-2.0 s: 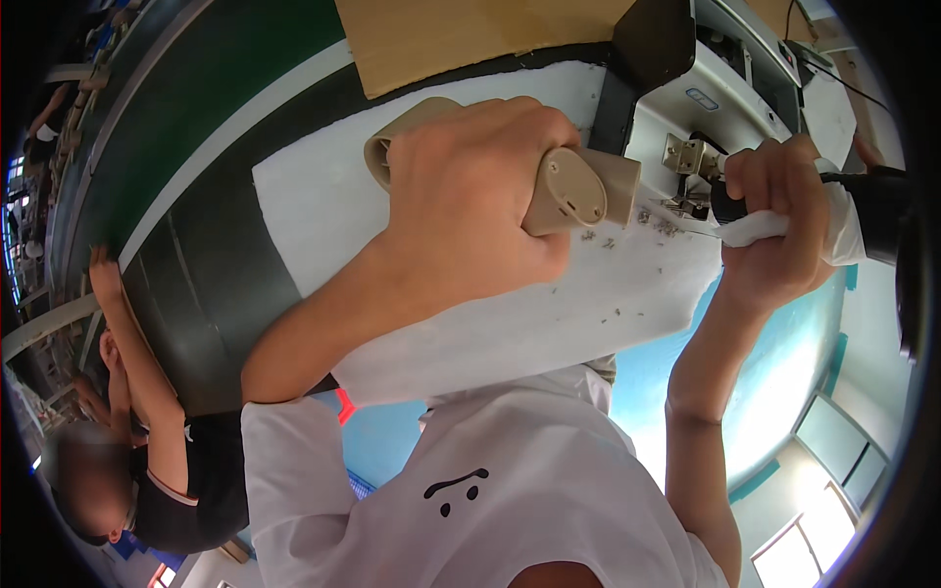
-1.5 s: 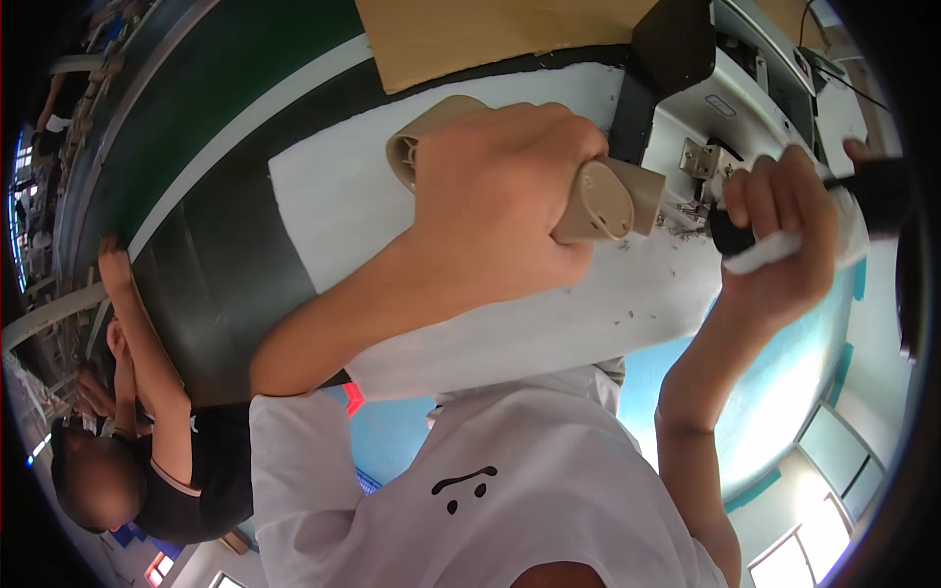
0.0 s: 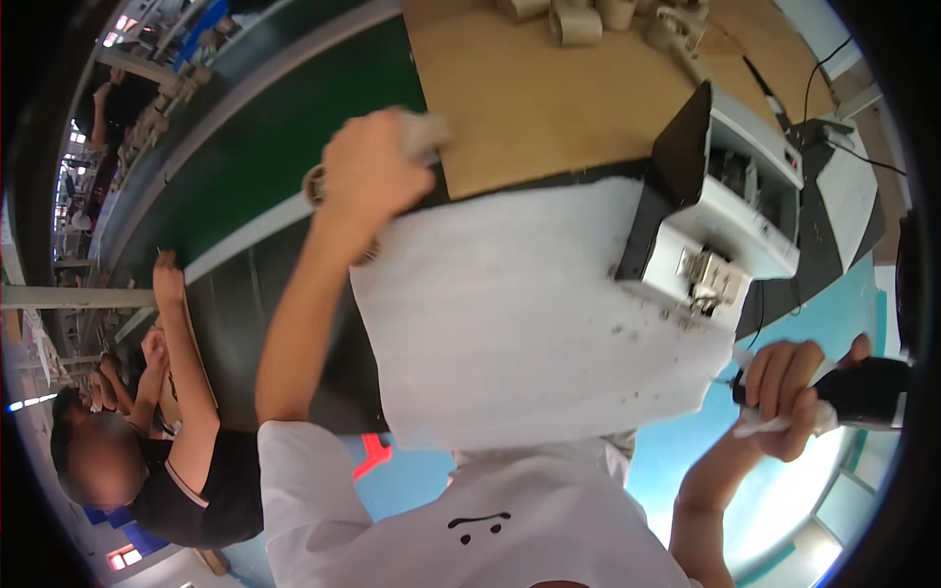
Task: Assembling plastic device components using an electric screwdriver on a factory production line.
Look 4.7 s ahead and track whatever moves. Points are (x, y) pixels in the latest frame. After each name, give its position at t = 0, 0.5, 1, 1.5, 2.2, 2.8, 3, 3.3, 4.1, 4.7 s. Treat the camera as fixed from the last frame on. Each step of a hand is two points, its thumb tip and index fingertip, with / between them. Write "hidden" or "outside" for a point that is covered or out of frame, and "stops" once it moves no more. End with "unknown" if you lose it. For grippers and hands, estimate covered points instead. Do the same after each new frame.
black electric screwdriver: (831, 392) (833, 365) hidden hidden hidden hidden hidden hidden hidden (823, 394)
pair of beige plastic fan housings: (368, 173) (251, 135) (251, 135) (251, 135) (251, 135) (251, 135) (251, 135) (251, 135) (251, 135) hidden
pair of beige plastic fan housings: (551, 15) (551, 15) (551, 15) (545, 22) (505, 105) (498, 136) (476, 136) (484, 139) (501, 130) (492, 134)
left hand: (417, 164)/(413, 134) (439, 9)/outside (563, 1)/outside (569, 28)/(539, 2) (569, 74)/(514, 3) (557, 102)/(535, 56) (535, 102)/(515, 59) (529, 119)/(516, 85) (572, 115)/(537, 52) (583, 146)/(545, 83)
right hand: (808, 404)/(860, 338) (800, 358)/(828, 325) (810, 339)/(798, 351) (805, 341)/(793, 359) (800, 350)/(791, 373) (807, 423)/(791, 403) (801, 372)/(791, 390) (805, 409)/(794, 401) (799, 370)/(792, 386) (783, 390)/(820, 344)

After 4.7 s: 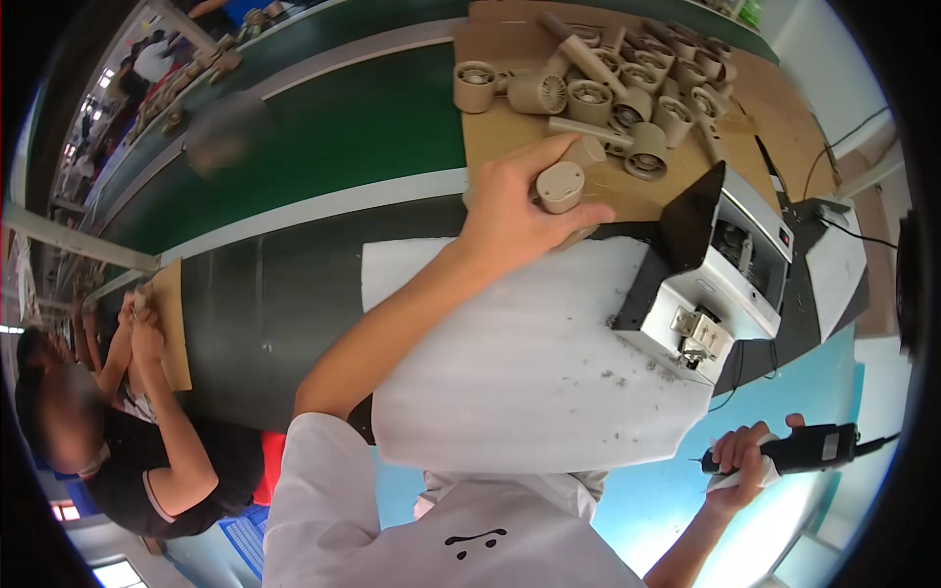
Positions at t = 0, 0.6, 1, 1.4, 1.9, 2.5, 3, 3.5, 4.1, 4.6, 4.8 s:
black electric screwdriver: (791, 450) (785, 447) (815, 417) (802, 358) (791, 354) (788, 380) (755, 354) (785, 362) (780, 370) (782, 329) (768, 374)
pair of beige plastic fan housings: (556, 188) (547, 214) (568, 248) (582, 271) (584, 271) (583, 288) (585, 295) (591, 302) (597, 294) stops
left hand: (606, 210)/(584, 148) (597, 209)/(583, 172) (616, 261)/(613, 232) (620, 282)/(614, 248) (627, 273)/(608, 241) (615, 302)/(622, 286) (617, 313)/(627, 294) (614, 322)/(628, 300) (615, 305)/(617, 266) (614, 294)/(606, 240) (618, 310)/(615, 270)
right hand: (753, 446)/(791, 407) (746, 445)/(786, 404) (804, 406)/(835, 365) (763, 322)/(804, 285) (769, 320)/(801, 276) (814, 371)/(809, 392) (806, 365)/(774, 397) (827, 370)/(799, 412) (766, 348)/(747, 353) (758, 305)/(789, 277) (797, 361)/(797, 363)

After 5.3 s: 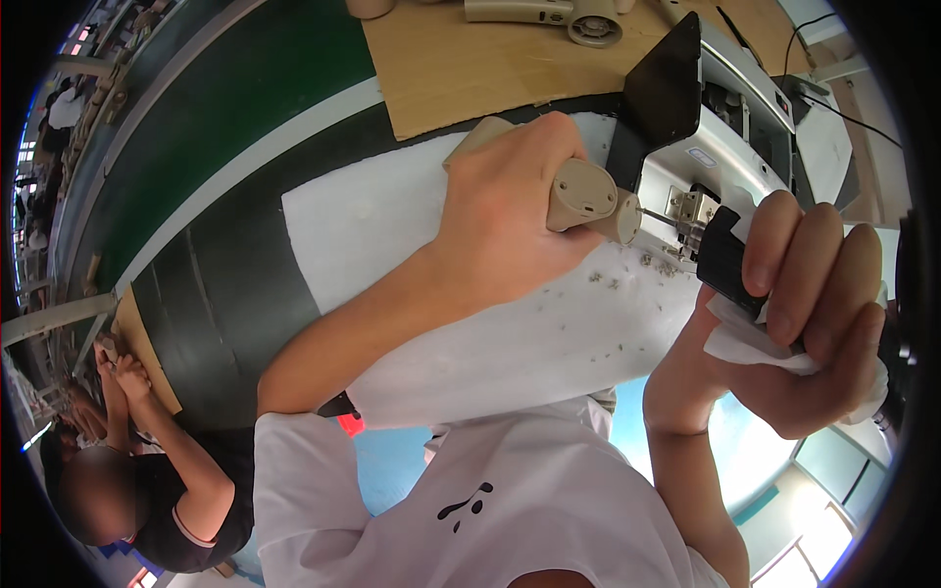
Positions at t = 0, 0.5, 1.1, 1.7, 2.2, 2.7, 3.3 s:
black electric screwdriver: (806, 287) (791, 292) (814, 268) (799, 324) (781, 313) (779, 321) (833, 279)
pair of beige plastic fan housings: (551, 188) (550, 196) (556, 204) (546, 194) (549, 193) (548, 200) (545, 213)
left hand: (594, 206)/(577, 174) (609, 219)/(589, 192) (601, 217)/(571, 200) (598, 213)/(569, 193) (599, 216)/(566, 192) (602, 218)/(574, 195) (588, 231)/(604, 217)
right hand: (867, 312)/(819, 348) (845, 308)/(801, 338) (783, 222)/(793, 195) (859, 341)/(820, 373) (837, 324)/(798, 358) (828, 339)/(814, 360) (832, 248)/(848, 215)

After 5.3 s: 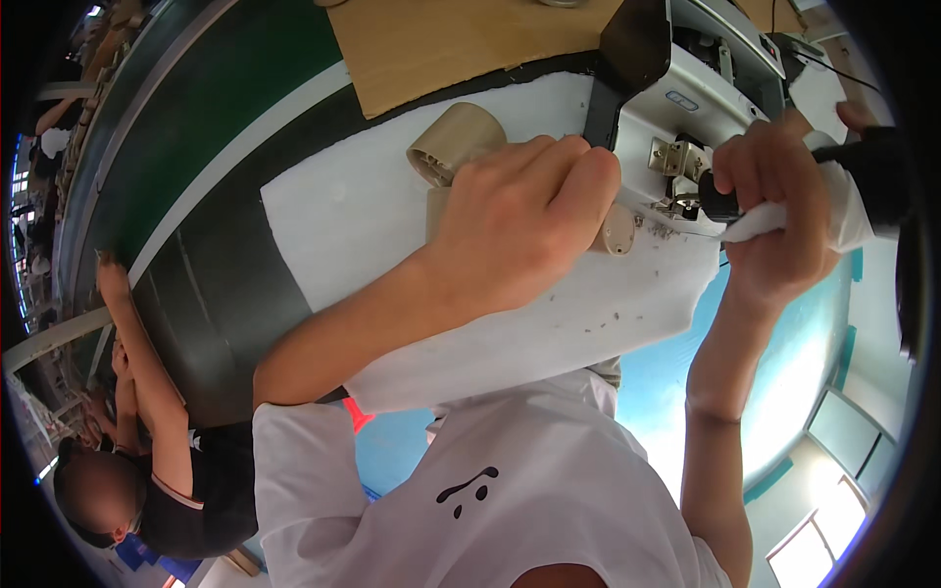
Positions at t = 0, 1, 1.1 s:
black electric screwdriver: (816, 179) (808, 258) (805, 257)
right hand: (782, 140)/(817, 89) (874, 284)/(848, 313) (868, 280)/(842, 309)

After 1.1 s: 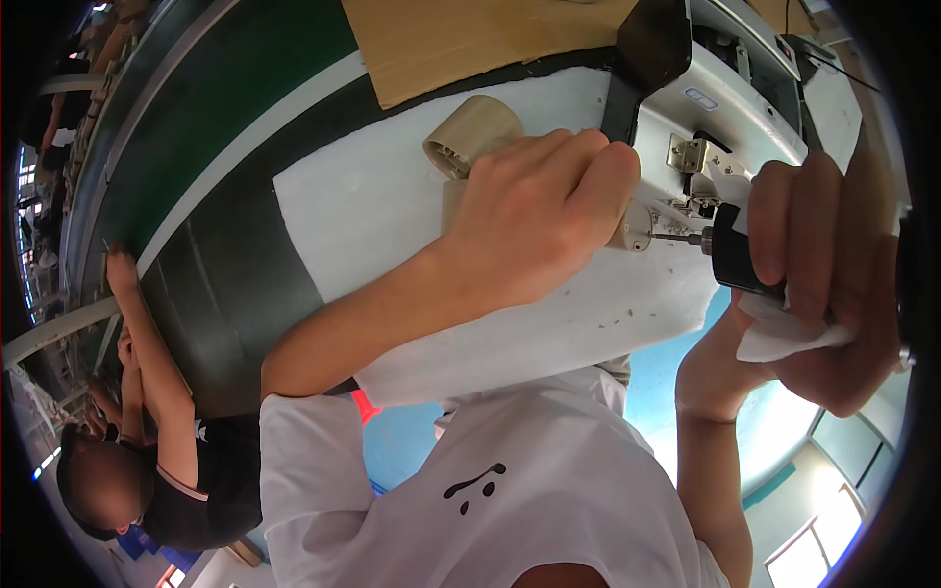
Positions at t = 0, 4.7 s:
pair of beige plastic fan housings: (529, 188) (170, 142)
left hand: (589, 200)/(594, 188) (327, 38)/(303, 52)

